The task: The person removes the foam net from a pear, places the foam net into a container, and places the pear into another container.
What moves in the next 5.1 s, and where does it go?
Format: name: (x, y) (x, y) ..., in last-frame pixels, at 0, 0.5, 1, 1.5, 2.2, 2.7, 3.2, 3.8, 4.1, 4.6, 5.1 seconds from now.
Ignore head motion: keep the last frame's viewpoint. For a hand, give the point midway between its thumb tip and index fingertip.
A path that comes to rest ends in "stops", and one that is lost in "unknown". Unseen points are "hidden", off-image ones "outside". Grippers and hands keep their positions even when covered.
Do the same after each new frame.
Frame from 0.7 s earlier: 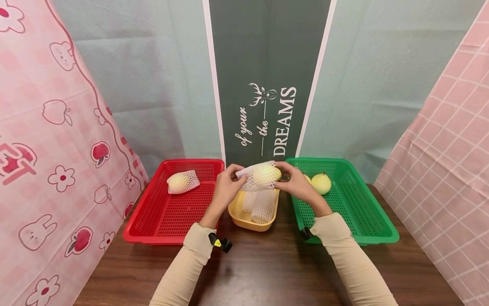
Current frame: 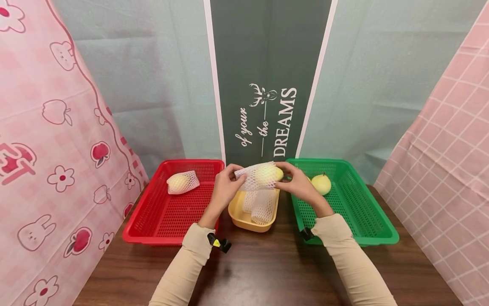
yellow pear: (270, 175) (271, 175) (274, 175) (277, 174) (282, 175) (285, 175) (290, 175) (296, 175) (300, 175) (306, 176) (312, 176)
left hand: (250, 174) (248, 175) (248, 174) (247, 175) (246, 176) (244, 176) (245, 177) (247, 180) (248, 181) (250, 182) (253, 185)
right hand: (279, 175) (280, 175) (281, 176) (283, 174) (288, 174) (292, 173) (297, 172) (303, 172) (306, 172) (312, 172) (318, 173)

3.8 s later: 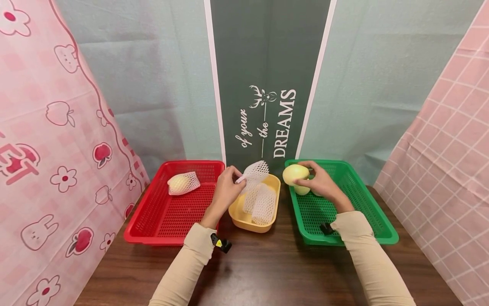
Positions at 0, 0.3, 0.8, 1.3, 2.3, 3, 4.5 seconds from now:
yellow pear: (296, 175) (299, 175) (306, 176) (311, 177) (324, 178) (331, 179) (338, 189)
white foam net: (255, 174) (255, 175) (255, 177) (256, 179) (257, 184) (259, 192) (260, 197)
left hand: (247, 180) (248, 181) (250, 183) (253, 186) (256, 192) (258, 196) (260, 206)
right hand: (302, 173) (306, 173) (312, 173) (317, 174) (331, 175) (338, 176) (346, 186)

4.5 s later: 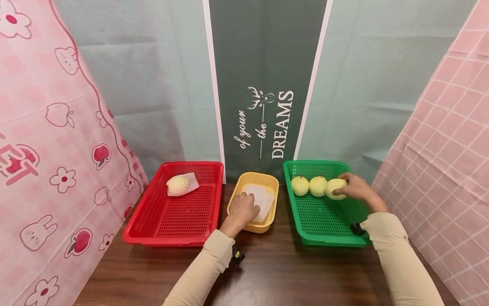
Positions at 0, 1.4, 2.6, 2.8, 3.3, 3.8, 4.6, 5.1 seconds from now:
left hand: (258, 206) (260, 212) (260, 214) (260, 213) (260, 212) (259, 211) (257, 203) (254, 194)
right hand: (344, 186) (343, 194) (342, 195) (342, 194) (343, 195) (343, 192) (337, 184) (328, 182)

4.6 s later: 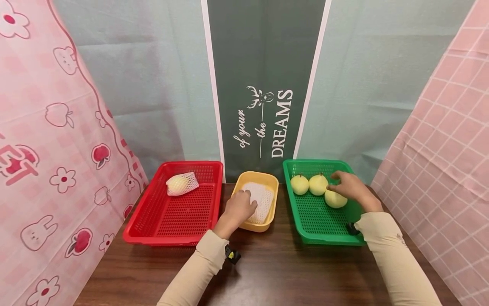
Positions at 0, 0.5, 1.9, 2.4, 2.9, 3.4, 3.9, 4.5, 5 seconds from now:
left hand: (256, 202) (254, 194) (244, 181) (239, 177) (231, 174) (225, 171) (218, 170) (211, 170) (206, 170)
right hand: (337, 183) (328, 181) (292, 185) (279, 189) (265, 198) (255, 199) (246, 196) (236, 193) (231, 190)

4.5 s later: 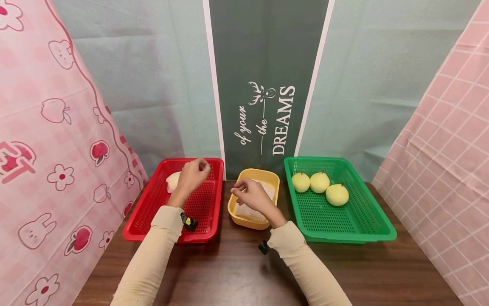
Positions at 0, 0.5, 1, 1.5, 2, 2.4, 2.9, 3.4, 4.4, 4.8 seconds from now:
pear wrapped in foam net: (176, 181) (176, 181) (176, 181) (176, 181) (176, 181) (176, 181) (185, 179) stops
left hand: (212, 168) (207, 168) (204, 169) (200, 170) (194, 171) (189, 173) (186, 176) (185, 182) (185, 185) (186, 186)
right hand: (237, 192) (232, 188) (229, 188) (225, 190) (223, 190) stops

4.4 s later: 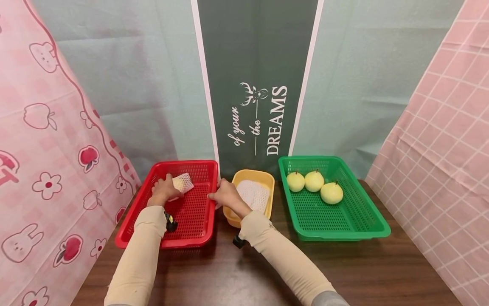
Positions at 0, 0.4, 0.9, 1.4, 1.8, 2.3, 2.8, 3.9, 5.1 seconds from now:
pear wrapped in foam net: (180, 184) (180, 185) (180, 185) (181, 183) (183, 183) (183, 182) (184, 180) (191, 175) (202, 174)
left hand: (179, 189) (180, 189) (181, 190) (182, 189) (182, 188) (183, 187) (185, 183) (191, 179) (204, 177)

